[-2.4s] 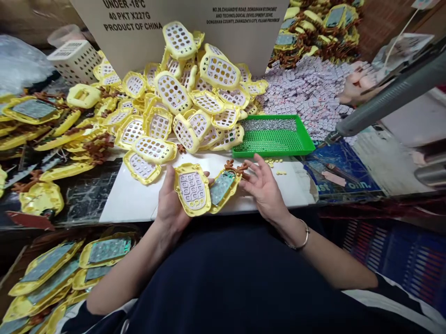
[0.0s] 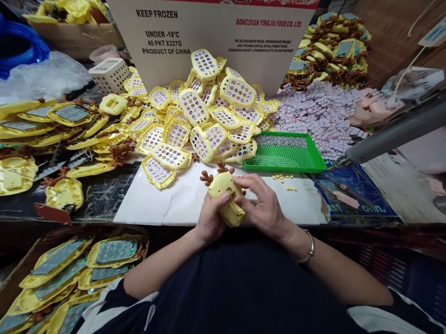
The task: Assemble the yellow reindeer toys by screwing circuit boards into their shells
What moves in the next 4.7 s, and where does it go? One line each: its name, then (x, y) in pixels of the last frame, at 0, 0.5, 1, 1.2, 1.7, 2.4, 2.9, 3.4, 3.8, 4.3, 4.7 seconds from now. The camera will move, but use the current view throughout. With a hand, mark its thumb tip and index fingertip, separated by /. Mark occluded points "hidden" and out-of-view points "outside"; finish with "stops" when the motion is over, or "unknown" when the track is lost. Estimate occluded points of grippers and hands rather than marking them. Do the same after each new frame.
yellow reindeer toy shell with antlers: (226, 197) (241, 208) (248, 229) (249, 225) (242, 188) (237, 189) (238, 207) (249, 233) (250, 233) (248, 227) (243, 222)
left hand: (233, 190)/(235, 173) (241, 198)/(242, 188) (249, 215)/(253, 213) (248, 213)/(254, 210) (235, 172)/(239, 172) (217, 168)/(231, 165) (247, 200)/(244, 189) (254, 227)/(255, 231) (254, 228)/(251, 234) (245, 225)/(246, 223) (244, 210)/(238, 215)
right hand: (231, 199)/(228, 177) (246, 192)/(251, 197) (255, 209)/(255, 218) (259, 204)/(253, 210) (238, 209)/(248, 178) (235, 206)/(239, 177) (246, 206)/(249, 182) (245, 220)/(251, 219) (247, 219)/(249, 218) (245, 223)/(242, 205) (242, 259)/(236, 193)

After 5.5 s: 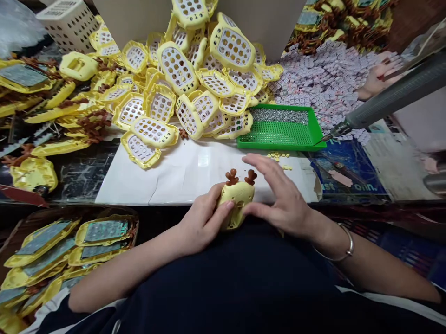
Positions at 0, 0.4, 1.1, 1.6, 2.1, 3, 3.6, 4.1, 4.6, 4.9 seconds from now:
yellow reindeer toy shell with antlers: (235, 202) (239, 206) (240, 208) (238, 200) (230, 183) (224, 168) (236, 185) (232, 186) (239, 169) (268, 160)
gray electric screwdriver: (397, 96) (397, 96) (397, 96) (397, 96) (397, 96) (397, 96) (397, 96) (397, 96) outside outside
left hand: (233, 201)/(235, 197) (238, 211)/(244, 198) (239, 210)/(241, 212) (230, 208)/(234, 194) (223, 193)/(216, 170) (224, 178)/(211, 154) (228, 195)/(232, 182) (226, 194)/(234, 182) (235, 183)/(233, 166) (271, 174)/(266, 162)
right hand: (236, 214)/(233, 171) (238, 199)/(242, 200) (236, 202)/(241, 203) (246, 193)/(245, 192) (243, 190)/(240, 180) (249, 174)/(241, 173) (242, 190)/(239, 175) (237, 186)/(233, 181) (386, 101)/(379, 82) (380, 79)/(382, 61)

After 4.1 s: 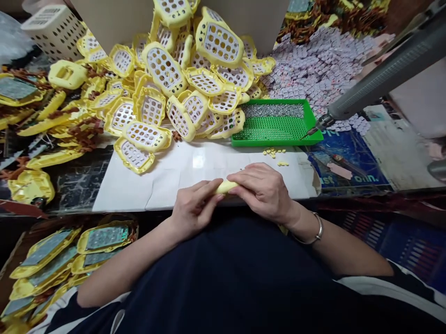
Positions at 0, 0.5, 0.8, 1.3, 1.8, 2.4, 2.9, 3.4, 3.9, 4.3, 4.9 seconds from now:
yellow reindeer toy shell with antlers: (225, 187) (230, 170) (259, 159) (258, 166) (256, 170) (253, 172) (255, 174) (259, 171) stops
gray electric screwdriver: (387, 74) outside outside (413, 46) outside (441, 41) (401, 48) outside (420, 63) (434, 53) (401, 70)
left hand: (219, 196)/(227, 183) (225, 185)/(224, 167) (262, 173)/(258, 161) (273, 161)/(258, 155) (267, 154)/(259, 155) (262, 154)/(259, 153) (265, 157)/(257, 158) (268, 157)/(260, 156) (267, 156)/(259, 158) (275, 158)/(265, 160) (273, 160)/(264, 159)
right hand: (230, 187)/(226, 181) (374, 91)/(367, 71) (369, 67)/(371, 47) (337, 79)/(341, 73) (355, 62)/(368, 51) (319, 93)/(332, 66) (285, 118)/(287, 110) (348, 79)/(363, 72) (331, 91)/(348, 80) (350, 76)/(370, 64) (297, 108)/(311, 77)

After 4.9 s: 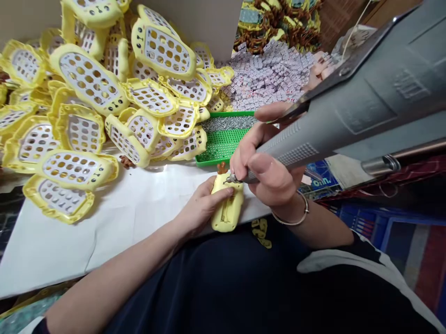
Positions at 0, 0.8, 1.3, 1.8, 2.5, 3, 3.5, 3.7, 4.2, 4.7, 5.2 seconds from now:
yellow reindeer toy shell with antlers: (227, 201) (228, 199) (228, 195) (229, 195) (224, 190) (223, 189) (222, 187) (223, 188) (224, 184) stops
gray electric screwdriver: (348, 116) (354, 87) (356, 80) (371, 85) (408, 180) (395, 177) (414, 182) hidden hidden hidden (415, 174)
left hand: (238, 187)/(231, 182) (239, 184)/(233, 179) (240, 184)/(231, 182) (237, 185)/(233, 178) (227, 180)/(228, 164) (222, 179)/(226, 164) (222, 180)/(229, 169) (222, 180)/(232, 172) (247, 213)/(235, 184) (239, 204)/(233, 179) (233, 190)/(231, 169)

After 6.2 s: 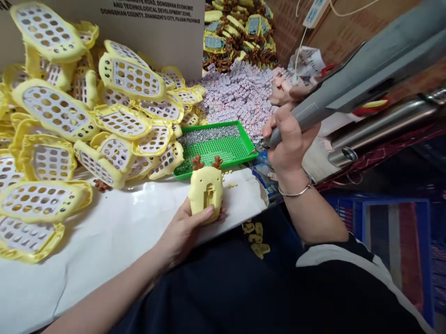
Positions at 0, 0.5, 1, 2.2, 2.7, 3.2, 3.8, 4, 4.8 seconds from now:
yellow reindeer toy shell with antlers: (206, 193) (196, 193) (196, 194) (192, 202) (192, 201) (191, 203) (150, 228) (175, 238) (204, 232)
gray electric screwdriver: (355, 85) (313, 95) (309, 101) (246, 212) (244, 206) (258, 180) (322, 103) stops
left hand: (218, 204)/(215, 193) (213, 191)/(208, 188) (212, 190)/(208, 187) (200, 200)/(205, 185) (199, 196)/(204, 187) (201, 199)/(202, 185) (141, 197)/(170, 210) (176, 204)/(200, 227) (197, 245)/(205, 228)
right hand: (277, 111)/(292, 97) (263, 118)/(273, 108) (259, 122)/(269, 114) (181, 245)/(198, 181) (176, 239)/(189, 185) (180, 245)/(185, 187) (212, 231)/(209, 222) (192, 241)/(185, 203) (207, 242)/(201, 218)

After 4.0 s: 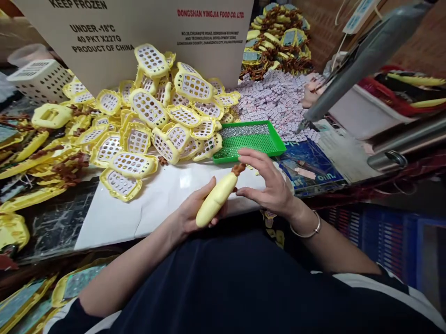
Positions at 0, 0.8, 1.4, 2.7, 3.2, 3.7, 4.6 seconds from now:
yellow reindeer toy shell with antlers: (217, 199) (238, 199) (247, 201) hidden hidden hidden hidden
yellow antlered shell with wired circuit board: hidden hidden hidden hidden (29, 170) (15, 157) (187, 219)
left hand: (218, 175)/(236, 193) (233, 206)/(239, 196) (238, 208)/(246, 196) (50, 148)/(51, 144) (63, 166)/(67, 163) outside (161, 247)/(170, 240)
right hand: (234, 193)/(233, 163) (241, 205)/(236, 189) (248, 203)/(241, 190) (250, 222)/(250, 228) (216, 219)/(215, 224) (218, 218)/(218, 223) (211, 179)/(209, 182)

